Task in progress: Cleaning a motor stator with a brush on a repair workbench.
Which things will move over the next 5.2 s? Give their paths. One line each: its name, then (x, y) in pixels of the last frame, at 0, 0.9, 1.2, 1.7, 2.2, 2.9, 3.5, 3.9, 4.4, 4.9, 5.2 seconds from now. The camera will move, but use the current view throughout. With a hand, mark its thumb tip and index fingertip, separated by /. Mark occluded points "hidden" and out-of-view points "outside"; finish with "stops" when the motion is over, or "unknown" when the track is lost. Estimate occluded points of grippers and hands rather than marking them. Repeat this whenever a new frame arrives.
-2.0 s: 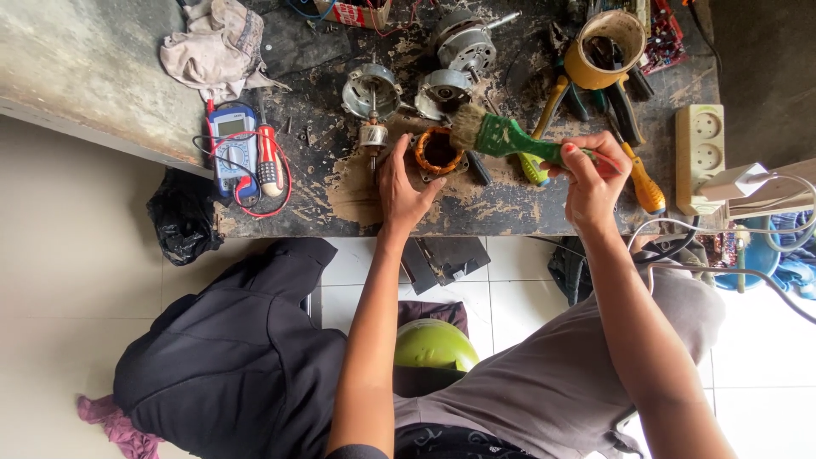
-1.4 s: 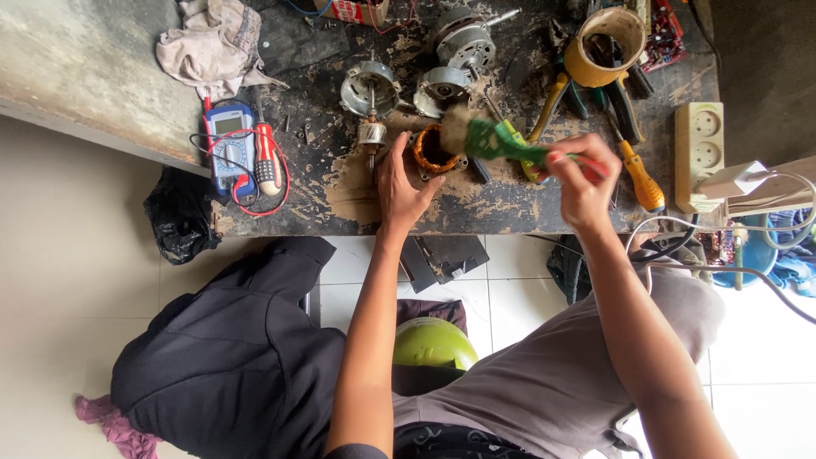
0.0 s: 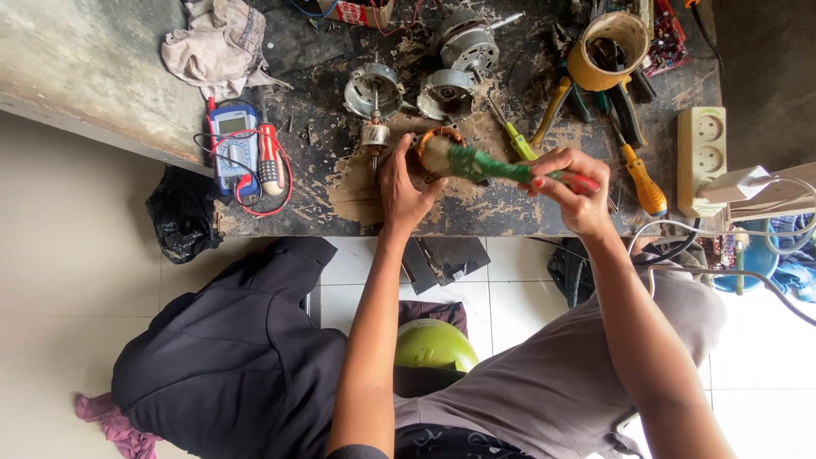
green-handled paintbrush: (491, 167) (522, 151) (506, 170) (521, 157) (537, 136) (538, 136) (507, 146) stops
copper-wound motor stator: (436, 150) (443, 149) (443, 148) (441, 149) (435, 144) (415, 132) (418, 130) (414, 128) stops
black-handled metal tool: (477, 165) (477, 165) (477, 165) (477, 165) (477, 165) (477, 165) (477, 165) (466, 149) (441, 160) (444, 157) (441, 153)
left hand: (448, 182)/(409, 136) (452, 177)/(435, 142) (451, 178)/(438, 148) (452, 179)/(442, 157) (441, 154)/(428, 157) (415, 134)/(406, 146) (424, 131)/(413, 143) (419, 127)/(411, 139) stops
right hand: (527, 179)/(530, 172) (571, 161)/(575, 155) (553, 172)/(556, 165) (578, 155)/(578, 151) (600, 148)/(598, 147) (533, 188)/(533, 182) (477, 205)/(480, 180) (473, 169)/(482, 160) (444, 184)/(452, 156) (442, 179)/(451, 151) (440, 173)/(446, 149)

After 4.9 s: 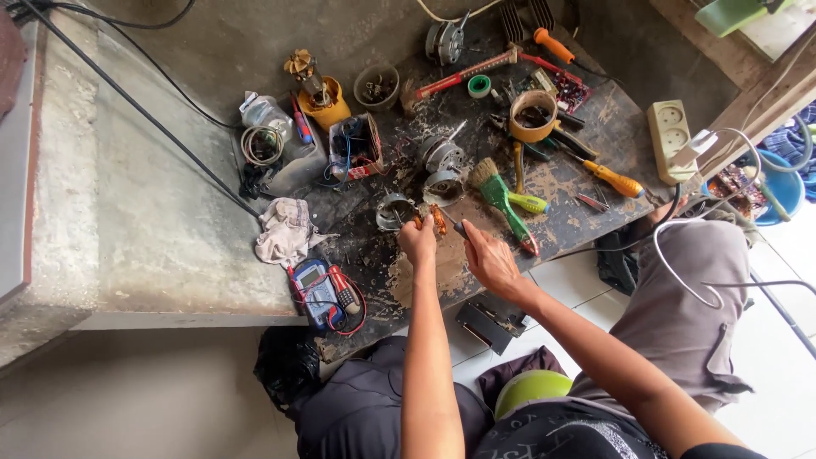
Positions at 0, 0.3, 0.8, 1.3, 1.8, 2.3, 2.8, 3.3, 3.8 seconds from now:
black-handled metal tool: (459, 228) (456, 226) (453, 238) (461, 233) (458, 235) (468, 237) (427, 220) stops
bundle of blue and red wires: (348, 150) (348, 150) (348, 150) (348, 150) (348, 150) (348, 150) (348, 150) (341, 157) (365, 143)
left hand: (433, 217)/(428, 227) (432, 217)/(428, 226) (432, 215)/(429, 226) (404, 219)/(398, 223) (388, 200)/(377, 190) (379, 223)/(371, 213) (373, 220)/(363, 216) (355, 211)/(355, 207) (356, 208)/(358, 204)
right hand: (466, 244)/(463, 223) (463, 240)/(459, 223) (461, 255)/(457, 236) (468, 246)/(463, 224) (461, 245)/(452, 227) (482, 251)/(477, 232) (423, 192)/(418, 188) (335, 135)/(339, 127) (367, 119)/(362, 116)

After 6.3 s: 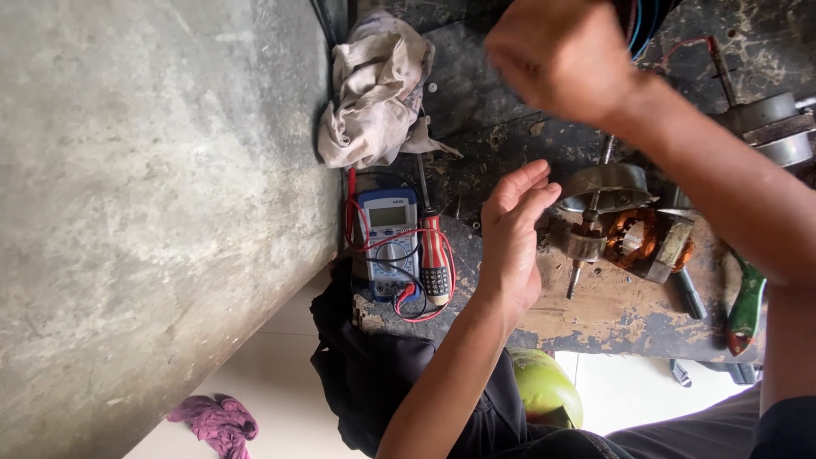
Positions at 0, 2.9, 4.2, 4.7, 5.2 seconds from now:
bundle of blue and red wires: (637, 28) hidden hidden hidden outside
left hand: (554, 188)/(546, 163) (566, 183)/(571, 161) (569, 181)/(574, 161) (573, 182)/(580, 162) (563, 186)/(558, 169)
right hand: (494, 50)/(494, 41) (572, 13)/outside (654, 59)/(661, 44) unknown

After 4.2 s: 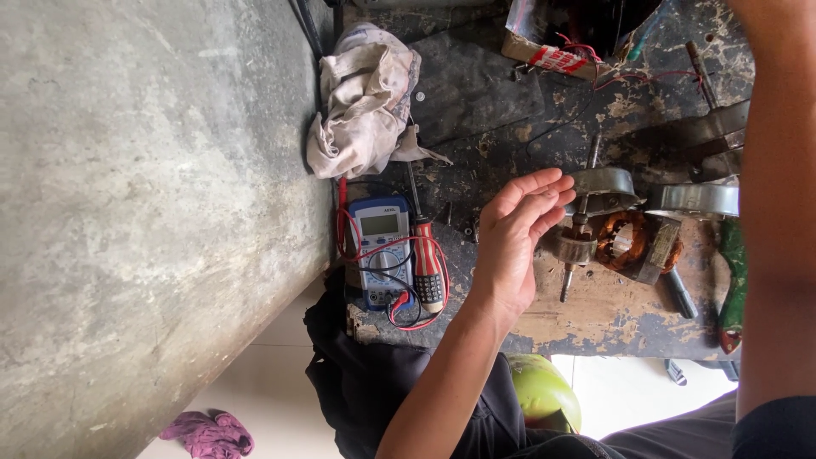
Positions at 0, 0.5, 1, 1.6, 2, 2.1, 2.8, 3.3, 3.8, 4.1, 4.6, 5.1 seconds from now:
small red and white cardboard box: (576, 34) (576, 34) (576, 34) (577, 18) (580, 24) (576, 23) (588, 17) (598, 14) (594, 2) stops
bundle of blue and red wires: hidden hidden (566, 14) (596, 9) stops
left hand: (554, 193)/(559, 172) (557, 193)/(564, 172) (548, 198)/(543, 179) (524, 195)/(521, 183) (529, 198)/(528, 185) (533, 198)/(531, 186) (537, 197)/(535, 185) (537, 197)/(533, 185) (545, 199)/(541, 184) (546, 198)/(544, 185) (586, 209)/(595, 200) (591, 207)/(600, 201)

